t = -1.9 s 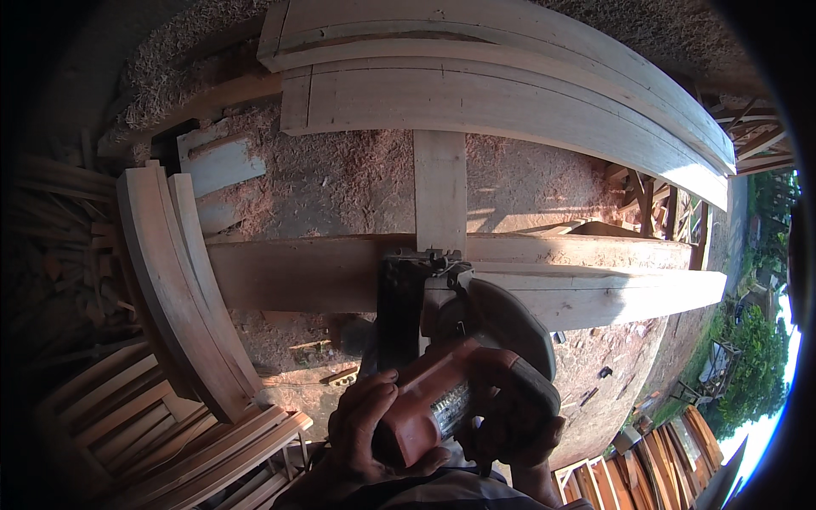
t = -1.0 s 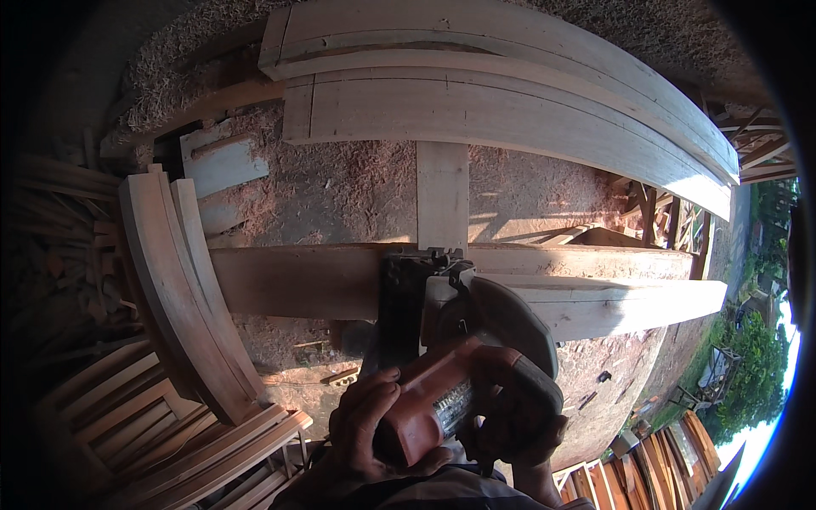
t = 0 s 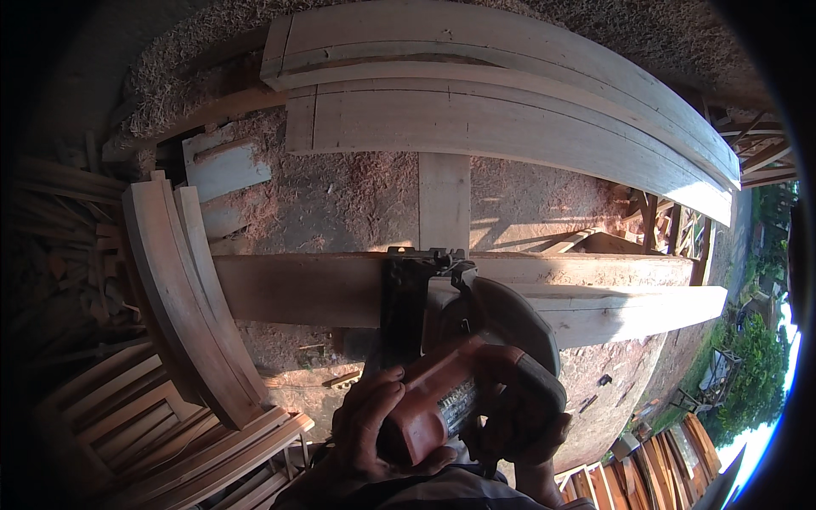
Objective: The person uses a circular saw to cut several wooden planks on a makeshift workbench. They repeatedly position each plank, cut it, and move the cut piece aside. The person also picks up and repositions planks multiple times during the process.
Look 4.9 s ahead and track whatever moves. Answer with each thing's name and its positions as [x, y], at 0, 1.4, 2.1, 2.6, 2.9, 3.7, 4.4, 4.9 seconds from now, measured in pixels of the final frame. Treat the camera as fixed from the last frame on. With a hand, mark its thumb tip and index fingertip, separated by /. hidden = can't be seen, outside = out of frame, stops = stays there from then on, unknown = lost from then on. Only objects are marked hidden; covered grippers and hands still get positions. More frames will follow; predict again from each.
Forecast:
red circular saw: [462, 360] [468, 342] [469, 333] [471, 325] [472, 322] [473, 313] [474, 309] [475, 303]
left hand: [456, 456]/[397, 384] [468, 443]/[401, 364] [475, 439]/[404, 354] [475, 435]/[403, 346] [477, 430]/[407, 338] [476, 421]/[405, 327] [474, 416]/[401, 322] [473, 409]/[405, 319]
right hand: [587, 417]/[500, 385] [589, 402]/[513, 358] [604, 391]/[518, 355] [607, 384]/[517, 352] [605, 381]/[517, 348] [603, 377]/[515, 340] [601, 369]/[511, 336] [596, 362]/[514, 320]

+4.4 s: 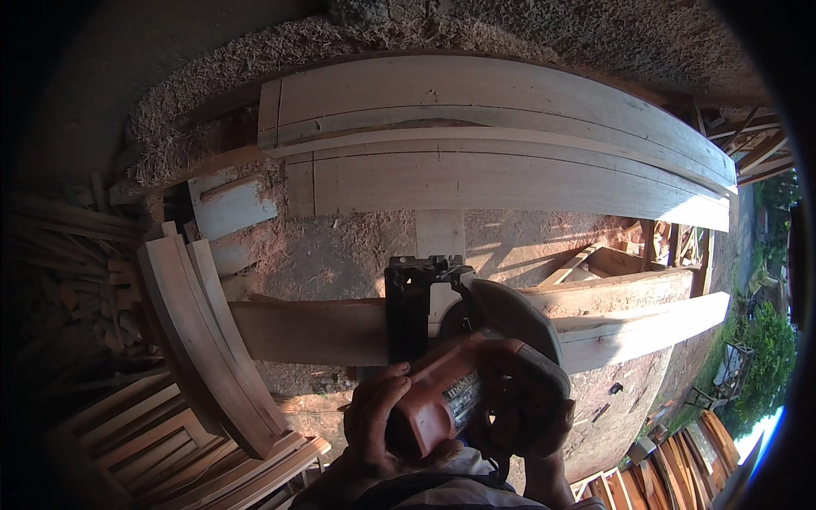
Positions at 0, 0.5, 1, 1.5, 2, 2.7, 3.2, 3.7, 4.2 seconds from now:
red circular saw: [467, 358] [467, 354] [468, 355] [467, 355] [469, 355] [466, 353] [478, 373] [484, 380] [479, 381]
left hand: [466, 448]/[402, 379] [466, 443]/[405, 375] [462, 433]/[407, 372] [459, 434]/[402, 368] [458, 430]/[403, 366] [457, 429]/[400, 365] [451, 430]/[392, 361] [451, 420]/[397, 359] [446, 412]/[392, 351]
right hand: [583, 404]/[505, 373] [576, 401]/[506, 360] [573, 393]/[498, 357] [565, 392]/[504, 356] [568, 392]/[499, 355] [557, 386]/[501, 359] [555, 389]/[506, 399] [551, 378]/[504, 368] [513, 375]/[492, 349]

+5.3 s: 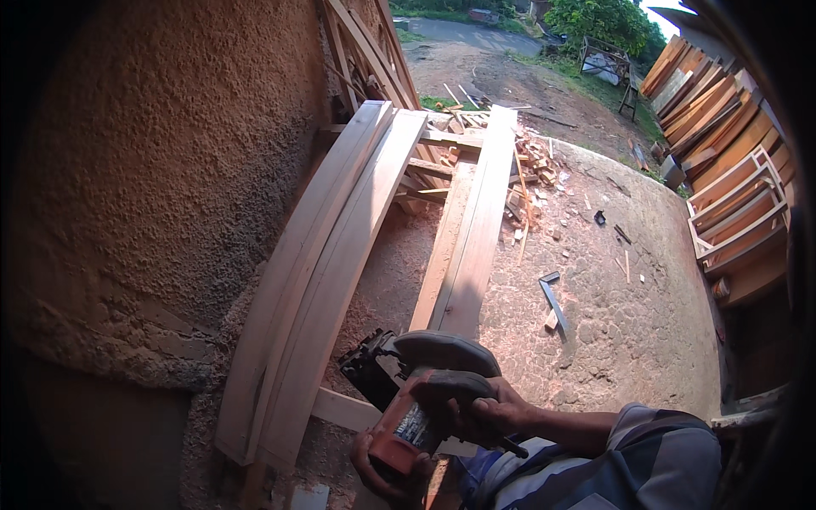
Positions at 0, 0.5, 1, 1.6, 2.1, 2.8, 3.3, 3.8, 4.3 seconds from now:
red circular saw: [418, 395] [604, 299] [611, 325] [598, 339] [590, 338] [590, 338] hidden hidden hidden
long marked wooden plank: [477, 242] [496, 242] [455, 179] [424, 153] [428, 187] [478, 215] [478, 217] [465, 187] [402, 94]
left hand: [427, 458]/[363, 436] [452, 368]/[413, 343] [428, 360]/[396, 322] [429, 358]/[383, 326] [450, 359]/[401, 331] [462, 350]/[433, 330] [449, 365]/[417, 370] [411, 385]/[383, 388] [353, 43]/[288, 73]
right hand: [475, 402]/[456, 409] [600, 312]/[593, 303] [582, 338]/[584, 330] [575, 360]/[574, 351] [567, 365]/[568, 356] [502, 232]/[494, 243] [487, 217]/[477, 239] [474, 187]/[462, 203] [438, 113]/[413, 118]

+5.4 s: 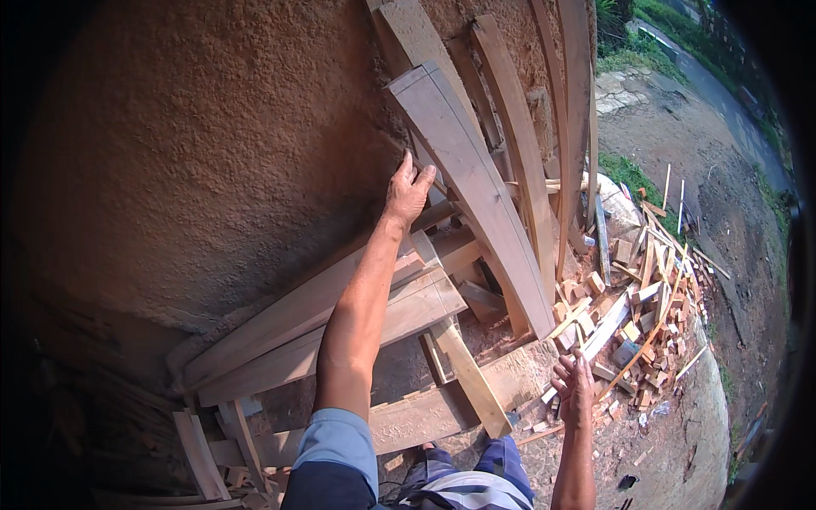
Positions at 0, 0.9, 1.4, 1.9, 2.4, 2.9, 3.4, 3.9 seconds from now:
long marked wooden plank: [485, 204] [473, 171] stops
long marked wooden plank: [300, 310] [300, 310] [245, 363] [340, 305] [475, 144] [504, 204] [517, 221] [517, 221]
long marked wooden plank: [319, 351] [319, 351] [319, 351] [319, 351] [319, 351] [319, 351] [326, 345] [376, 359]
left hand: [428, 172]/[407, 160] [279, 390]/[290, 398] [247, 386]/[269, 377] [230, 308]/[247, 282] [525, 250]/[506, 224] [394, 372]/[369, 342] [272, 405]/[295, 406] [252, 388]/[265, 377]
right hand: [581, 360]/[575, 351] [327, 331]/[297, 293] [363, 371]/[323, 342] [485, 312]/[470, 265] [499, 270]/[541, 216] [517, 278]/[545, 233] [470, 276]/[485, 272] [498, 308]/[517, 300]

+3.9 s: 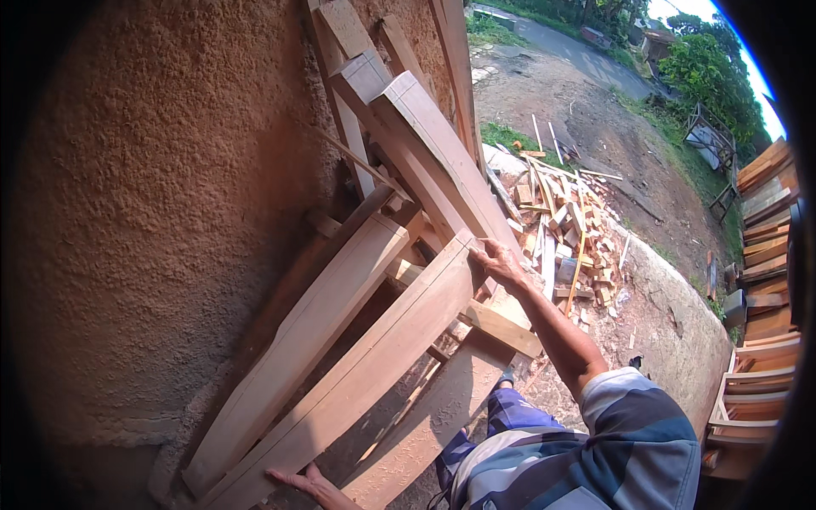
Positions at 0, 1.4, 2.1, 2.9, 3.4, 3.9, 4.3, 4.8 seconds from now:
long marked wooden plank: [370, 370] [503, 121] hidden hidden hidden hidden hidden hidden
long marked wooden plank: [300, 344] [300, 344] [300, 344] [356, 355] [404, 308] [472, 126] [507, 151] [481, 174]
left hand: [261, 470]/[265, 452] [421, 399]/[377, 388] outside [244, 471]/[255, 447] [229, 433]/[222, 386] [540, 142]/[507, 138] [566, 218]/[547, 205] [525, 259]/[476, 243]
right hand: [473, 249]/[479, 241] [475, 143]/[477, 140] [393, 257]/[377, 223] [361, 386]/[306, 382] [484, 288]/[473, 262] [553, 261]/[568, 207] [552, 274]/[569, 221] [508, 232]/[517, 184]

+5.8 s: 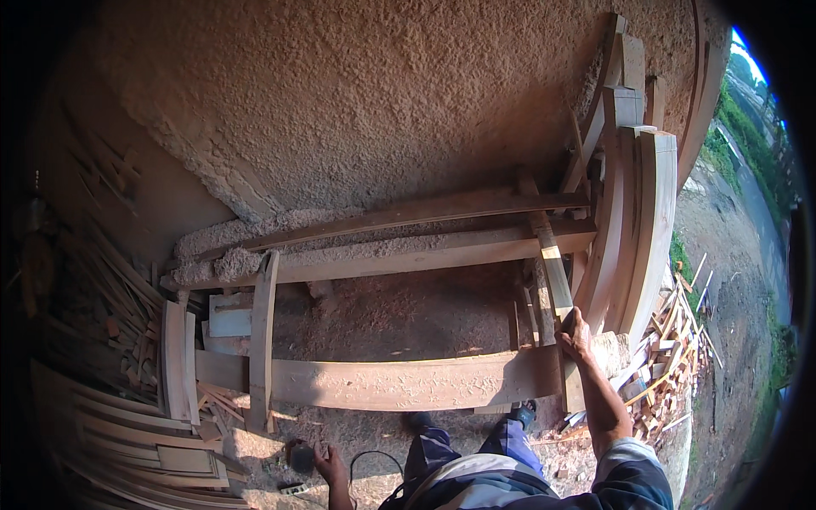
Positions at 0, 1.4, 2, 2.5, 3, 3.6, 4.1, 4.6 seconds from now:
narrow notched wooden batten: [557, 287] [418, 327] [392, 308] [391, 313] [345, 322] stops
short marked wooden plank: [176, 361] [176, 361] [176, 361] [185, 353] [248, 346] [339, 362] [345, 371] [361, 370]
left hand: [334, 445]/[320, 439] [283, 417]/[268, 409] [207, 412]/[188, 407] [192, 386]/[181, 387] [226, 383]/[228, 375] [259, 343]/[256, 330] [264, 370]/[274, 368] [240, 360]/[248, 356]
right hand: [563, 334]/[576, 307] [448, 385]/[464, 350] [433, 357]/[431, 330] [426, 357]/[435, 328] [372, 371]/[388, 349] [408, 385]/[433, 376] [413, 380]/[425, 380] [414, 431]/[441, 434]

